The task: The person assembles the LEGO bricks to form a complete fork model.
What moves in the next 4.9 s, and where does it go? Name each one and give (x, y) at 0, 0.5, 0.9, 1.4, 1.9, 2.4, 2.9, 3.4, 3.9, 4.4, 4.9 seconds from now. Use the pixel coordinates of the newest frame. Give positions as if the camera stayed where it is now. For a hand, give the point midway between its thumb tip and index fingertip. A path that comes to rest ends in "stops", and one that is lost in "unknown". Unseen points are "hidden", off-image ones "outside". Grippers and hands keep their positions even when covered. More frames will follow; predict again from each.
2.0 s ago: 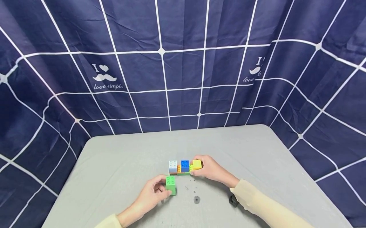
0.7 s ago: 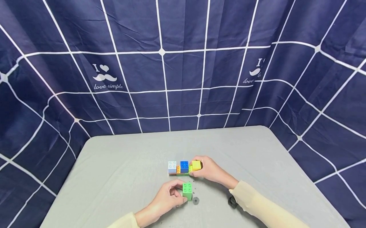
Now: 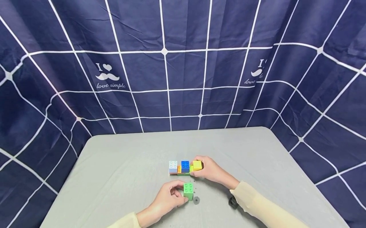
left hand: (193, 196) (193, 196) (188, 197) (176, 185) (177, 174) (184, 173) (184, 174) (183, 172) (183, 170) (185, 173) (188, 178)

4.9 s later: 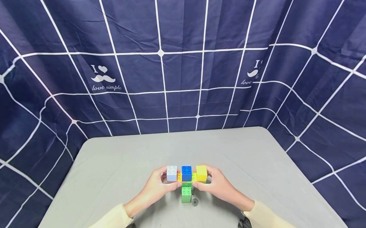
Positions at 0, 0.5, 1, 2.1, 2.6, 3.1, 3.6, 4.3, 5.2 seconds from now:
multicolored three-pronged LEGO fork head: (186, 175) (186, 179) (187, 183) stops
left hand: (186, 180) (185, 185) (187, 190) stops
right hand: (198, 179) (198, 184) (199, 187) (200, 188) (200, 189) (198, 191) (197, 193) stops

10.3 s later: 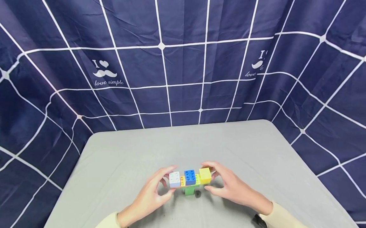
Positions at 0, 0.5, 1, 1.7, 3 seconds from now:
multicolored three-pronged LEGO fork head: (190, 179) (189, 177) (188, 175) (188, 172) (186, 171)
left hand: (180, 180) (176, 181) (175, 177) (176, 170) (178, 171)
right hand: (209, 177) (212, 176) (210, 174) (207, 169) (204, 169)

